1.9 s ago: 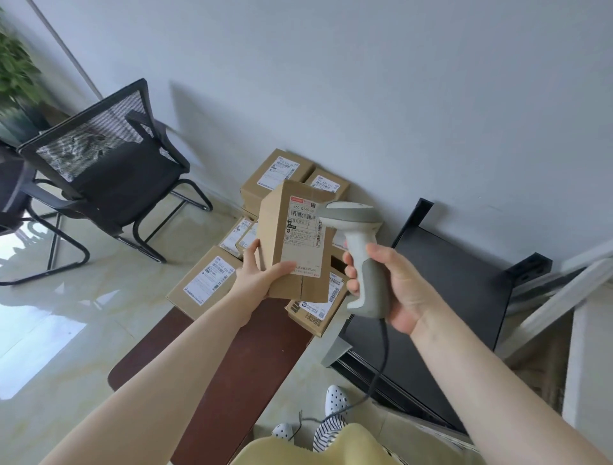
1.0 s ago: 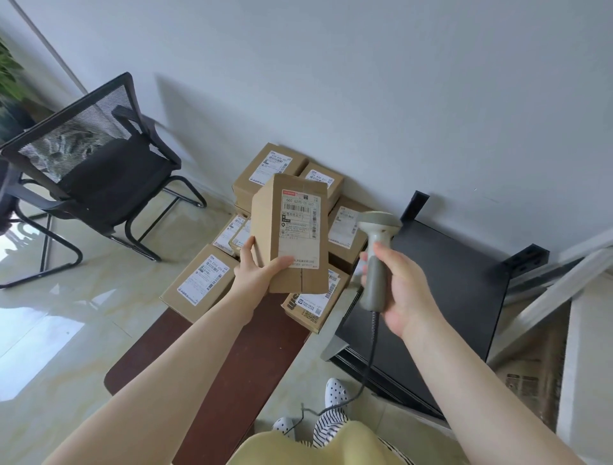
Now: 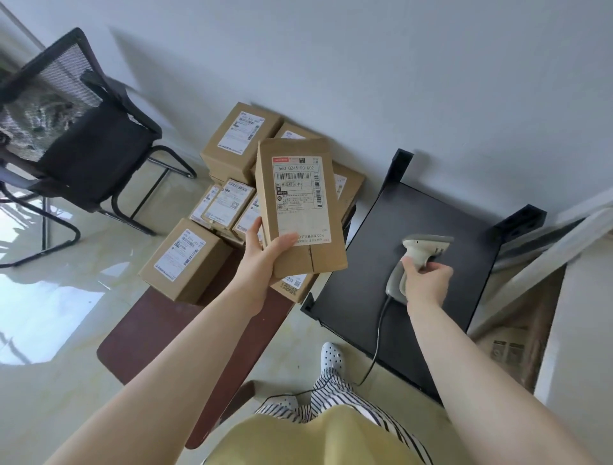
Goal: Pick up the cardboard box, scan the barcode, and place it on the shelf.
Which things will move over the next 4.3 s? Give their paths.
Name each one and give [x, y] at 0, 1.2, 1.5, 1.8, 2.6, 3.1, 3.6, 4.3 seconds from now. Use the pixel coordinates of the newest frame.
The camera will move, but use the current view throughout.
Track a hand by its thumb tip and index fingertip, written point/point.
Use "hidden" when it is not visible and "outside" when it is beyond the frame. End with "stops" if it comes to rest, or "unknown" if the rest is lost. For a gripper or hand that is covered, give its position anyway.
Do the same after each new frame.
narrow cardboard box with red-marked label: [301, 206] outside outside outside outside outside outside outside
left hand: [300, 238]/[270, 214] outside outside outside outside outside outside outside
right hand: [405, 256]/[426, 268] outside outside outside outside outside outside outside

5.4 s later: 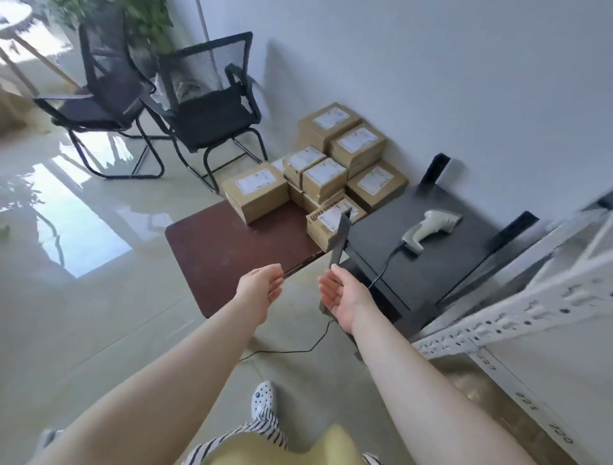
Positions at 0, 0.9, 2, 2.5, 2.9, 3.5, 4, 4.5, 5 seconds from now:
gray and white barcode scanner: [428, 227] [428, 227] [428, 227] [428, 227] [428, 227] [429, 231] [428, 235] [421, 158] [369, 153]
wide cardboard box with white label: [257, 191] [257, 191] [249, 211] [262, 169] [316, 127] [369, 139] [356, 146] [344, 139] [323, 135]
left hand: [281, 269]/[279, 269] [235, 182]/[216, 186] [237, 210]/[225, 221] [246, 166]/[242, 173] [299, 128]/[290, 124] [367, 134]/[343, 132] [356, 140]/[330, 139] [341, 132]/[321, 131] [315, 128]/[301, 120]
right hand: [329, 267]/[323, 274] [264, 190]/[265, 195] [255, 207]/[262, 214] [266, 169]/[272, 176] [320, 132]/[328, 139] [422, 208]/[446, 221] [415, 226]/[436, 236] [419, 144]/[413, 148] [363, 141]/[363, 153]

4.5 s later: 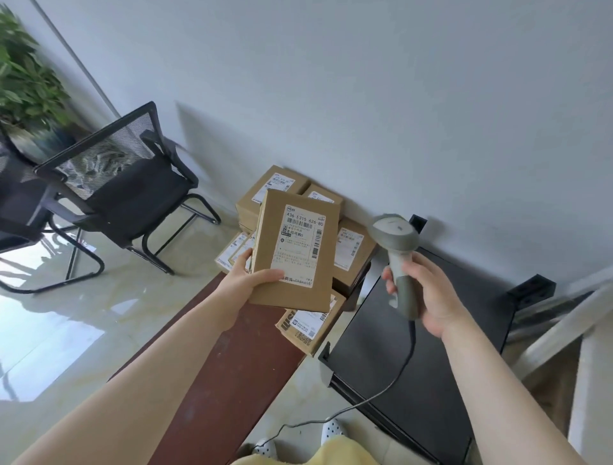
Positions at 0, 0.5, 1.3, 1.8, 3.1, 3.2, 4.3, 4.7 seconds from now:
gray and white barcode scanner: [400, 261] [333, 289] [301, 284] [302, 292] [437, 318] [437, 319] [432, 317] [432, 317]
wide cardboard box with white label: [295, 249] [262, 255] [253, 261] [262, 263] [327, 271] [329, 273] outside outside
left hand: [287, 275]/[262, 247] [247, 286]/[231, 244] [249, 291]/[222, 259] [261, 293]/[228, 259] [321, 305]/[294, 268] [320, 307]/[294, 269] outside outside
right hand: [397, 263]/[389, 262] [322, 308]/[326, 293] [295, 288]/[283, 288] [297, 287]/[279, 286] [425, 315]/[446, 325] [426, 317]/[447, 327] outside outside

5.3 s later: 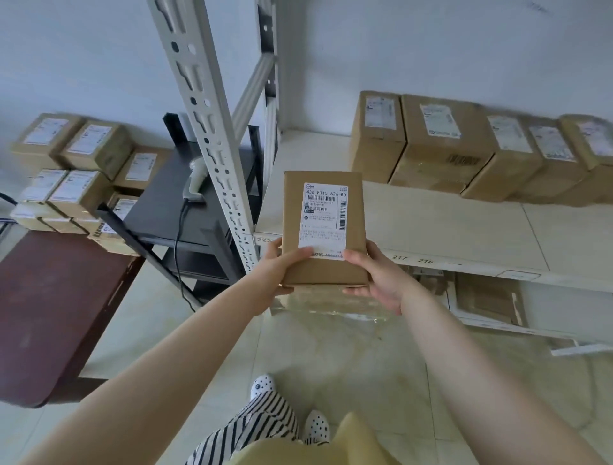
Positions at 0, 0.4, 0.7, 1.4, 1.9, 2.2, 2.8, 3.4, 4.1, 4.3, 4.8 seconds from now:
wide cardboard box with white label: [325, 227] [315, 177] [319, 160] [329, 128] [330, 123] [330, 121] [330, 131] [330, 131] hidden hidden hidden
left hand: [315, 248]/[294, 241] [305, 187]/[283, 193] [304, 174]/[288, 172] [322, 142]/[309, 151] [322, 138]/[312, 144] [322, 131]/[310, 143] [307, 200]/[306, 200] [154, 276]/[157, 276] [35, 229]/[41, 236] [61, 227]/[62, 239] [96, 230]/[94, 233]
right hand: [340, 254]/[346, 240] [325, 177]/[329, 194] [330, 175]/[336, 188] [336, 141]/[335, 165] [335, 135]/[334, 156] [334, 133]/[333, 159] [328, 192]/[323, 196] [188, 254]/[185, 258] [69, 230]/[86, 243] [84, 231]/[100, 250] [116, 226]/[140, 243]

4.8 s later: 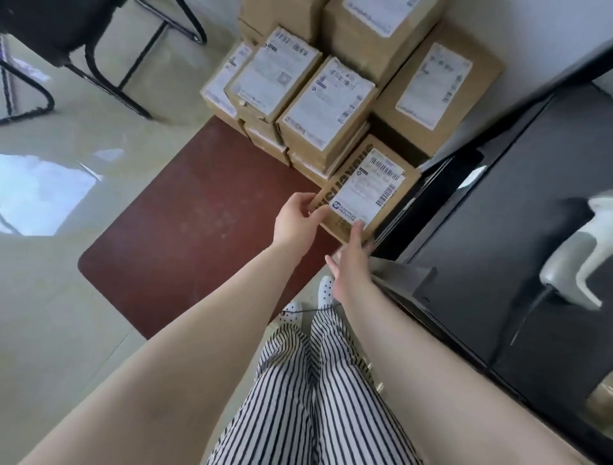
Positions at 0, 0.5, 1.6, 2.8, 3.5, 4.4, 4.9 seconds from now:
gray and white barcode scanner: [582, 251] [582, 251] [582, 251] outside outside outside outside
small cardboard box with black lettering: [365, 190] [311, 256] [578, 98] [426, 75] [409, 93] [421, 74] [435, 86]
left hand: [326, 203]/[314, 195] [285, 268]/[266, 260] [570, 196]/[416, 79] [406, 121]/[307, 51] [386, 157]/[296, 67] [398, 130]/[304, 56] [421, 145]/[320, 82]
right hand: [358, 213]/[362, 231] [304, 281]/[323, 279] outside/[588, 176] outside unknown

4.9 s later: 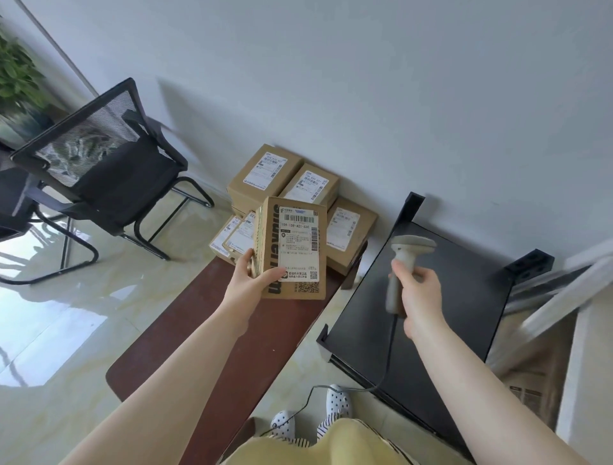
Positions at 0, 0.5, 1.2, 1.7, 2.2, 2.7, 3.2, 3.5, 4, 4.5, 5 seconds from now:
gray and white barcode scanner: [403, 267] [417, 279] [422, 275] [422, 275] [422, 275] [422, 275] hidden hidden hidden hidden hidden
small cardboard box with black lettering: [292, 248] [332, 249] [340, 297] outside outside outside hidden hidden hidden hidden hidden
left hand: [289, 268]/[258, 247] [326, 272]/[302, 250] [326, 337]/[308, 294] outside outside outside unknown
right hand: [396, 258]/[404, 267] [410, 278]/[425, 286] [360, 320]/[361, 301] outside outside unknown

